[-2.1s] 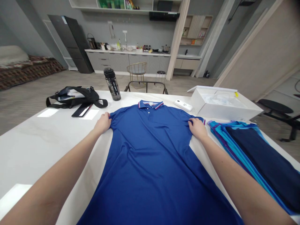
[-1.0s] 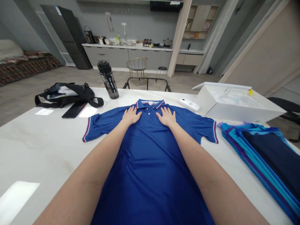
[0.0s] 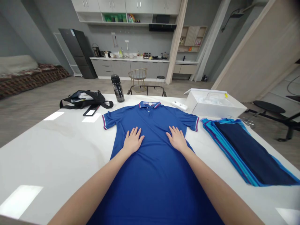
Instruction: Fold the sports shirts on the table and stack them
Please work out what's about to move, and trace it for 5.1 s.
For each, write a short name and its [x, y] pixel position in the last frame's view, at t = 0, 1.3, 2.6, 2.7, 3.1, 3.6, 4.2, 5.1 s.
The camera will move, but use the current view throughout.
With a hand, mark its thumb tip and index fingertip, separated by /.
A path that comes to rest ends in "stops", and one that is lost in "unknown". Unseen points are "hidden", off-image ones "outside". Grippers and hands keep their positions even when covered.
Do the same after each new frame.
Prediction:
blue polo shirt with striped trim: [151, 149] [152, 149] [151, 149] [151, 150] [151, 148] [150, 144] [150, 140] [150, 138]
left hand: [143, 136]/[141, 128] [123, 164]/[120, 150] [133, 198]/[134, 176] [134, 195]/[135, 174] [136, 142]/[137, 136] [128, 111]/[125, 111] [131, 109]/[127, 107] [147, 109]/[146, 106]
right hand: [167, 132]/[170, 127] [186, 183]/[189, 167] [179, 197]/[178, 176] [177, 195]/[176, 174] [172, 136]/[173, 132] [175, 113]/[178, 113] [171, 110]/[175, 109] [155, 108]/[156, 107]

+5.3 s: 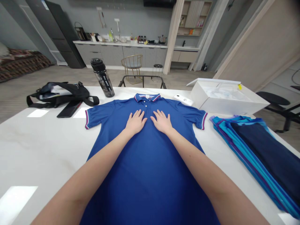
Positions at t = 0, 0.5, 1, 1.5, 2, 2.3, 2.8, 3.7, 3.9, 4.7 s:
blue polo shirt with striped trim: [148, 147] [149, 156] [148, 172] [148, 189] [145, 196] [146, 192] [147, 194] [148, 201] [148, 207] [149, 187]
right hand: [152, 116]/[154, 112] [175, 151]/[177, 140] [177, 211]/[174, 184] outside outside outside outside outside outside outside

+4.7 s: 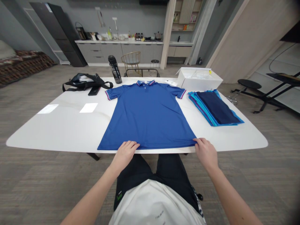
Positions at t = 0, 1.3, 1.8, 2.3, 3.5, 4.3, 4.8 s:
left hand: [134, 148]/[139, 145] [133, 153]/[138, 153] [130, 143]/[128, 133] [139, 118]/[139, 113] [128, 89]/[122, 88] [130, 89]/[125, 86] [141, 89]/[139, 88]
right hand: [197, 143]/[194, 140] [202, 151]/[199, 150] [182, 144]/[179, 141] [164, 113]/[163, 112] [167, 88]/[171, 88] [159, 88]/[163, 86] unknown

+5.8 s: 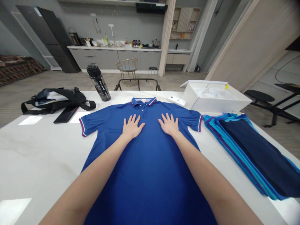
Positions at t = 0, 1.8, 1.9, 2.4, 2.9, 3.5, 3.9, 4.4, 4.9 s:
blue polo shirt with striped trim: [146, 150] [146, 149] [142, 152] [138, 149] [140, 149] [137, 161] [133, 171] [129, 183] [122, 205]
right hand: [159, 119]/[162, 115] [143, 94]/[141, 97] [149, 101]/[147, 101] [157, 106]/[157, 106] [156, 106]/[156, 103] [159, 139]/[160, 138] [175, 165]/[176, 161] outside/[197, 216] outside

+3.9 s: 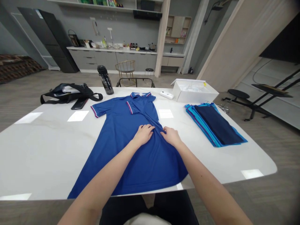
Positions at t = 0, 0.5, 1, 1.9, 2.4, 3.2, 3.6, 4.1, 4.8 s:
blue polo shirt with striped trim: [134, 136] [132, 137] [130, 138] [128, 143] [130, 140] [131, 138] [131, 137] [130, 137] [132, 134]
left hand: [152, 132]/[155, 128] [164, 148]/[168, 146] [155, 161]/[159, 158] [144, 190]/[149, 178] [138, 196]/[143, 189] [142, 193]/[143, 186] [142, 187]/[144, 182] [140, 188]/[142, 185] [139, 130]/[139, 131]
right hand: [162, 132]/[163, 131] [174, 156]/[172, 154] [171, 182]/[163, 179] [176, 186]/[171, 180] [172, 192]/[168, 188] [169, 188]/[168, 185] [168, 187]/[169, 187] [169, 188]/[171, 191] [149, 133]/[150, 133]

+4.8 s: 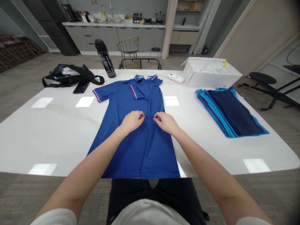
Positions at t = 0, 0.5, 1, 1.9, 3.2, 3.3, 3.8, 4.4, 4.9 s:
blue polo shirt with striped trim: [136, 120] [138, 119] [138, 116] [138, 117] [130, 113] [130, 111] [140, 114] [142, 113] [144, 113]
left hand: [143, 117]/[144, 117] [139, 85]/[137, 82] [138, 79]/[137, 78] [127, 86]/[127, 81] [100, 80]/[98, 82] [103, 73]/[101, 77] [137, 73]/[138, 76] [133, 77]/[132, 77] [135, 79]/[134, 76]
right hand: [154, 119]/[155, 120] [147, 101]/[151, 101] [142, 98]/[146, 101] [145, 96]/[146, 97] [120, 78]/[120, 80] [121, 75]/[121, 76] [149, 75]/[149, 81] [153, 85]/[154, 86] [155, 80]/[156, 78]

